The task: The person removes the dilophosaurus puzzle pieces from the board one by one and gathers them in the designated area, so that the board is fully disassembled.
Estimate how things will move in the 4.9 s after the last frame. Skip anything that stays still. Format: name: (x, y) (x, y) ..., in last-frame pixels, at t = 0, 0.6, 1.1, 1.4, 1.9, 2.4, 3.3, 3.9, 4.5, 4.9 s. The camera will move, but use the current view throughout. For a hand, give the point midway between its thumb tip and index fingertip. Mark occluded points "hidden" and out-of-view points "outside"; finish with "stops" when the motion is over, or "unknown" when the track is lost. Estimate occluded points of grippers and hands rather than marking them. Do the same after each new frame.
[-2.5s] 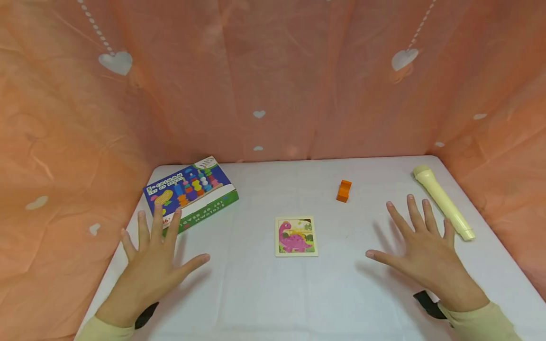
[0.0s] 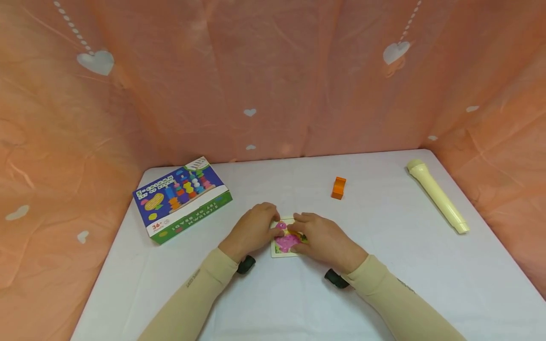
pink dinosaur head puzzle piece: (281, 225) (281, 226) (280, 226) (279, 225) (243, 229) (224, 232) stops
left hand: (278, 227) (279, 226) (277, 222) (276, 219) (240, 222) (220, 226) (217, 226) (280, 224) (288, 226) (288, 225)
right hand: (287, 240) (287, 241) (287, 241) (287, 241) (287, 240) (287, 240) (290, 233) (296, 233) stops

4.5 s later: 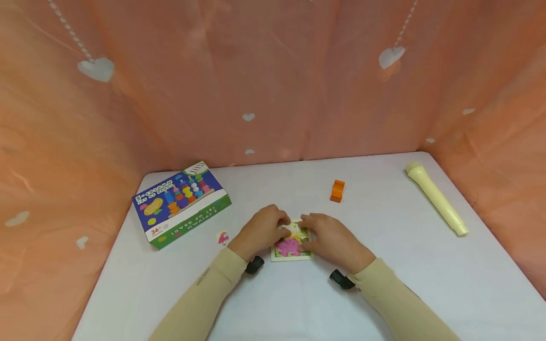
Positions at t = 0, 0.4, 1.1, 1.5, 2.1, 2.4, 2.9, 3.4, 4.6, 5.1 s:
pale cream puzzle piece with pink tip: (293, 227) (292, 226) (293, 227) (293, 226) (250, 225) (242, 228) stops
left hand: (287, 230) (287, 229) (287, 225) (287, 224) (245, 221) (235, 224) (235, 226) (244, 222) (296, 228) (297, 229)

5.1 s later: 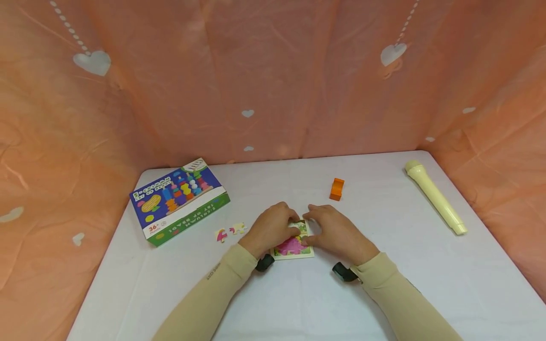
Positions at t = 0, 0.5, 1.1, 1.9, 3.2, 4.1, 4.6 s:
cream and green puzzle piece with dark corner: (301, 226) (300, 225) (299, 226) (301, 226) (255, 224) hidden hidden
left hand: (296, 227) (296, 227) (295, 226) (295, 221) (253, 218) (274, 240) (275, 240)
right hand: (299, 230) (300, 231) (300, 230) (299, 231) (292, 241) stops

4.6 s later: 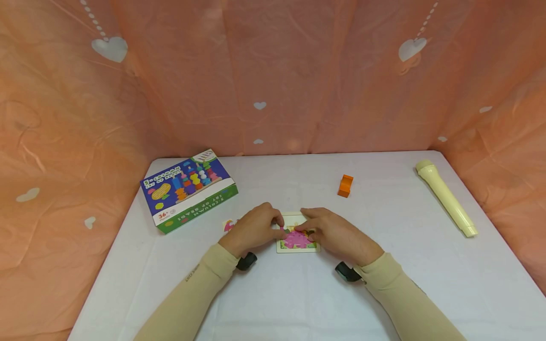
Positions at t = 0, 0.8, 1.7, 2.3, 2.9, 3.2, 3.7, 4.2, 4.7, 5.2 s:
pink and green dinosaur neck puzzle piece: (286, 232) (285, 231) (280, 228) (232, 237) (229, 241) stops
left hand: (282, 233) (283, 230) (276, 223) (228, 234) (229, 229) (269, 225) (294, 231) (295, 231) (295, 229) (295, 225)

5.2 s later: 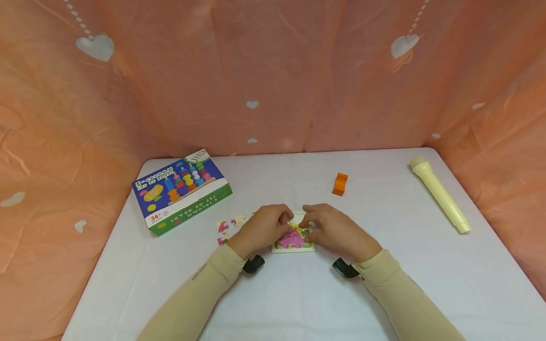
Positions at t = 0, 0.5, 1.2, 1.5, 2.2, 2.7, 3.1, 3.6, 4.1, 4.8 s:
pink and yellow puzzle piece: (293, 229) (292, 230) (243, 233) stops
left hand: (289, 225) (288, 224) (239, 226) (237, 227) (247, 227) (295, 230) (298, 230) (299, 230) stops

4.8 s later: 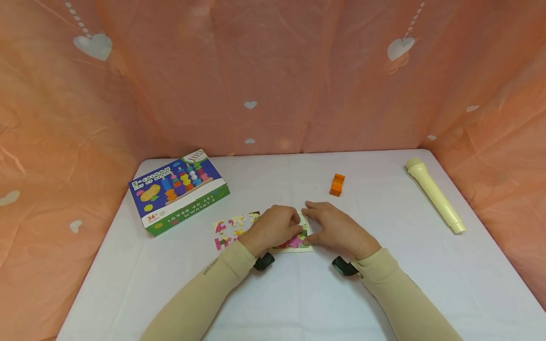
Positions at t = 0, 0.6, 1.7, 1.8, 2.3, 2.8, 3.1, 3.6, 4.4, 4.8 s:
yellow and dark green puzzle piece: (302, 230) (298, 228) (256, 234) stops
left hand: (297, 227) (293, 223) (252, 229) (251, 229) (257, 226) (277, 240) (277, 241) (277, 241) (277, 235) (274, 234)

